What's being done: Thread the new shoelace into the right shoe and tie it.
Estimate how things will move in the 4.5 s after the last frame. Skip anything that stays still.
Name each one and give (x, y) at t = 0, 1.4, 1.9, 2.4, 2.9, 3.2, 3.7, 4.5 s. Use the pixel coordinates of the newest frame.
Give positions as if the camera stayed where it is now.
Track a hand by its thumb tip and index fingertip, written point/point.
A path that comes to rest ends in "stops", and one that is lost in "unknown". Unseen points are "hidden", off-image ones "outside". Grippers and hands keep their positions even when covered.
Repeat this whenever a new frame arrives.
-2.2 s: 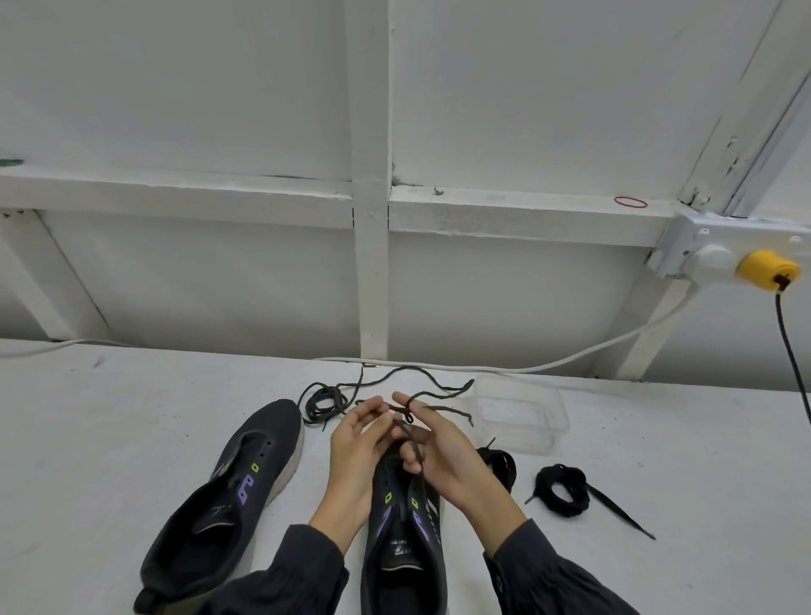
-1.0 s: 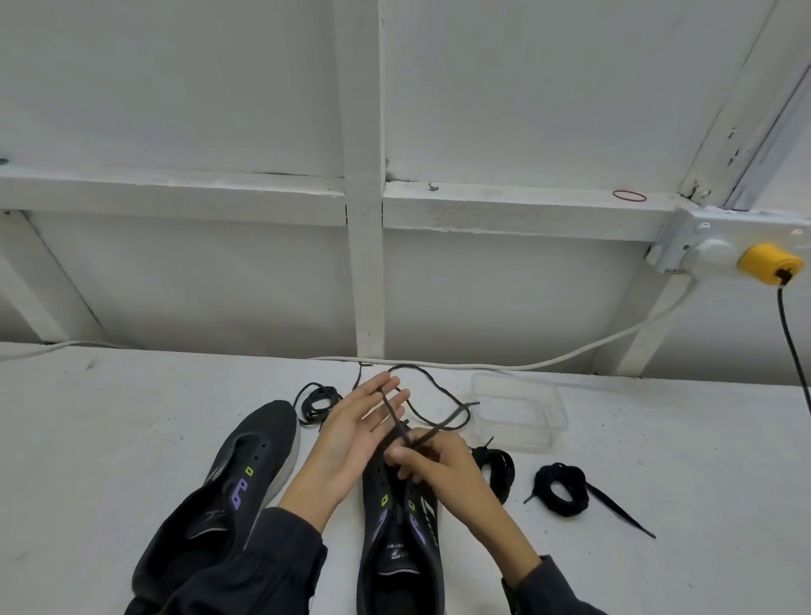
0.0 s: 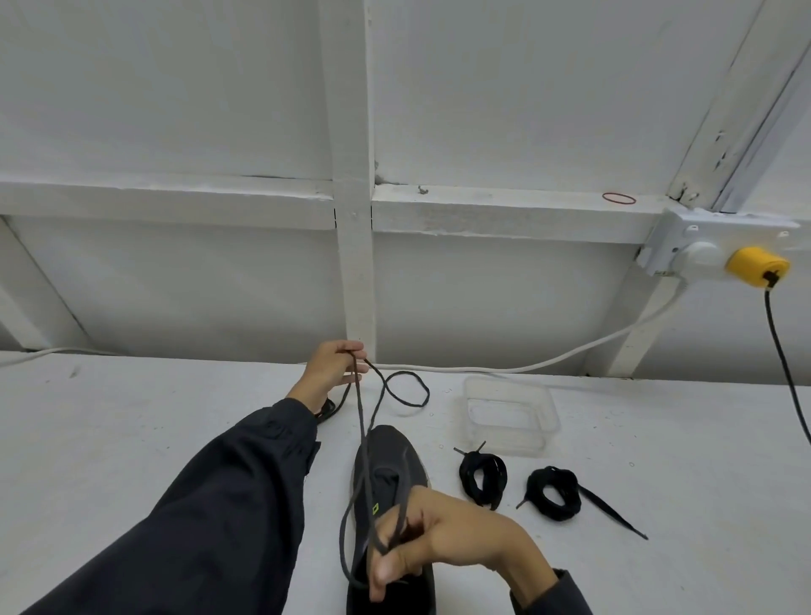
black sneaker with purple and green accents: (389, 497) (389, 497) (393, 569) (393, 562) stops
loose dark gray shoelace: (365, 444) (382, 411) stops
left hand: (349, 362)/(361, 351) (342, 479)/(316, 511) (403, 445)/(396, 431) (359, 446)/(379, 446) (356, 472)/(360, 476) (386, 479)/(386, 478) (399, 481)/(402, 470) (390, 478)/(387, 485)
right hand: (372, 558)/(366, 567) (442, 458)/(423, 462) (422, 485)/(423, 477) (420, 482)/(420, 471) (415, 475)/(415, 468) (412, 479)/(415, 471) (415, 485)/(424, 473) (402, 483)/(417, 444)

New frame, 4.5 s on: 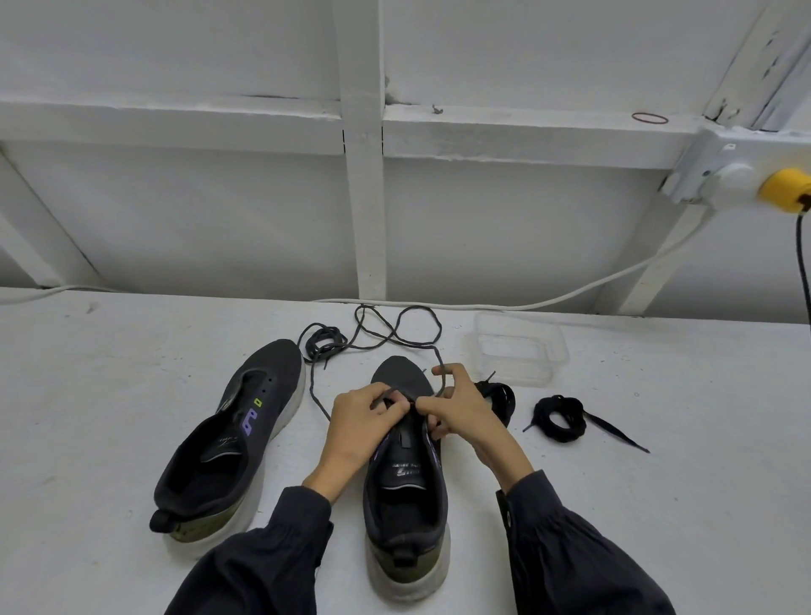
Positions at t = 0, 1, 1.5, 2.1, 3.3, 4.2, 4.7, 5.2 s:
left hand: (404, 402)/(401, 408) (363, 394)/(375, 387) (369, 400)/(372, 401) (375, 398)/(371, 402) (402, 411)/(402, 388) (401, 397)/(401, 395) (423, 403)/(422, 385) (423, 400)/(419, 392)
right hand: (415, 406)/(429, 373) (400, 408)/(397, 405) (391, 411)/(391, 407) (387, 405)/(385, 396) (399, 399)/(402, 400) (400, 390)/(397, 377) (404, 390)/(403, 388) (412, 302)/(416, 296)

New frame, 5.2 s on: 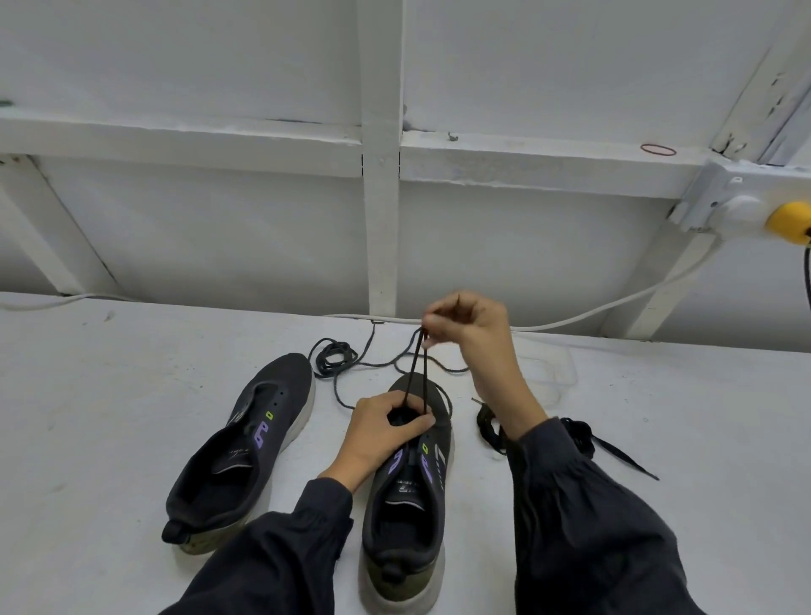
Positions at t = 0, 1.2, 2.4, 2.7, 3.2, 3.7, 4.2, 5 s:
loose dark gray shoelace: (417, 358) (428, 338) (420, 367) (422, 352) (442, 342) (435, 360) (409, 353) (416, 355)
left hand: (431, 418)/(428, 410) (431, 413)/(428, 413) (429, 409)/(414, 423) (429, 409)/(413, 423) (431, 411)/(432, 414) (433, 411)/(434, 410) (433, 413)/(430, 412) (434, 414)/(430, 400)
right hand: (425, 321)/(429, 316) (433, 292)/(438, 304) (460, 398)/(450, 390) (448, 336)/(448, 342) (484, 298)/(475, 306) (454, 316)/(475, 327) (404, 378)/(408, 384) (412, 335)/(412, 340)

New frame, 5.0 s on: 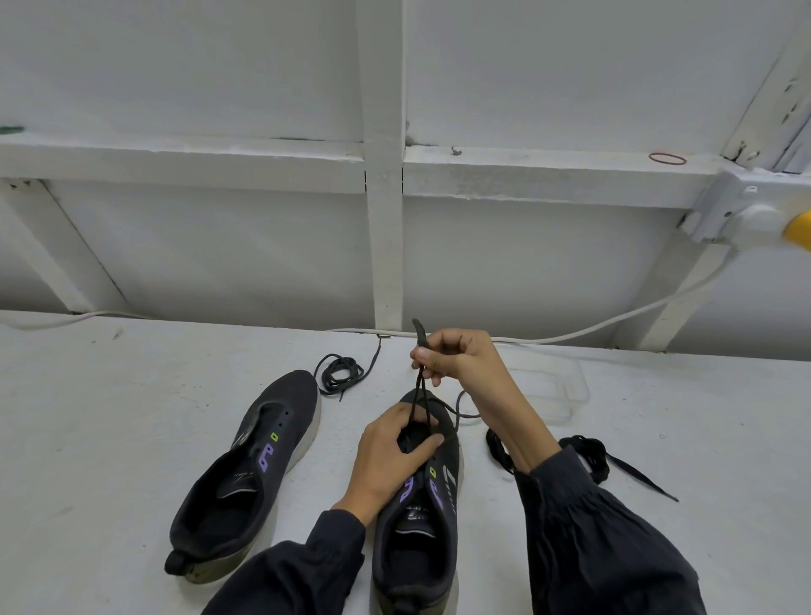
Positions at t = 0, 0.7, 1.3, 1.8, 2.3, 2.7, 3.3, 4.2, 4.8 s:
loose dark gray shoelace: (422, 375) (424, 366) (448, 311) (421, 291) (435, 367) (423, 373) (438, 372) (435, 456) (453, 470)
left hand: (441, 434)/(437, 419) (451, 448)/(438, 394) (448, 452)/(440, 411) (451, 452)/(445, 417) (457, 449)/(449, 424) (457, 452)/(446, 420) (448, 432)/(438, 430) (320, 445)/(326, 423) (408, 475)/(417, 471)
right hand: (417, 354)/(417, 359) (417, 352)/(415, 358) (459, 238)/(464, 231) (462, 277)/(447, 286) (411, 405)/(423, 414) (410, 389)/(424, 393) (434, 369)/(451, 355) (522, 511)/(509, 477) (471, 486)/(469, 480)

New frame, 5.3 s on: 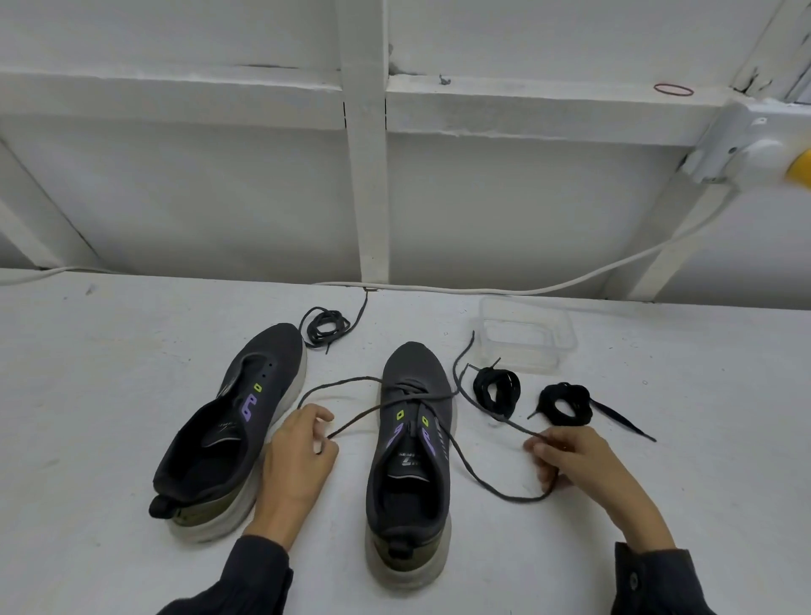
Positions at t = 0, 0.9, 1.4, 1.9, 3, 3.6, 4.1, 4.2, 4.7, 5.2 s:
loose dark gray shoelace: (431, 402) (436, 403) (435, 412) (433, 408) (410, 395) (418, 397) (421, 398) (419, 398) (415, 394) (403, 390)
left hand: (322, 442)/(331, 421) (389, 380)/(397, 380) (329, 439)/(337, 425) (368, 355)/(364, 355) (380, 394)/(394, 397) (413, 405)/(419, 406) (421, 410)/(424, 401) (420, 408)/(422, 406) (401, 392)/(399, 396) (369, 371)/(386, 385)
right hand: (537, 448)/(528, 453) (485, 393)/(474, 384) (520, 448)/(516, 444) (460, 398)/(459, 395) (441, 411)/(435, 413) (437, 401)/(433, 408) (426, 406)/(433, 410) (416, 408)/(434, 406) (434, 407)/(431, 398) (415, 397)/(422, 401)

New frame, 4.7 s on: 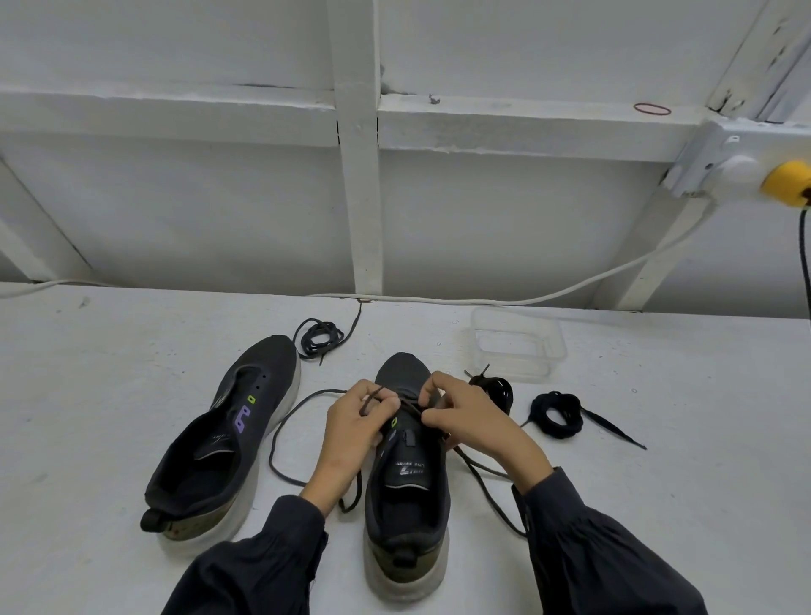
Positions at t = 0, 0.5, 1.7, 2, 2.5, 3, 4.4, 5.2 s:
loose dark gray shoelace: (408, 404) (396, 400) (392, 407) (393, 409) (399, 406) (401, 403) (395, 402) (400, 390)
left hand: (394, 402)/(392, 407) (362, 381)/(379, 396) (387, 404)/(388, 404) (385, 414)/(388, 413) (398, 416)/(401, 398) (406, 407)/(405, 405) (426, 421)/(420, 395) (429, 403)/(427, 395)
right hand: (427, 417)/(423, 408) (408, 407)/(414, 411) (392, 411)/(389, 405) (390, 412)/(387, 407) (403, 406)/(402, 408) (408, 400)/(404, 399) (394, 397)/(396, 395) (400, 377)/(397, 379)

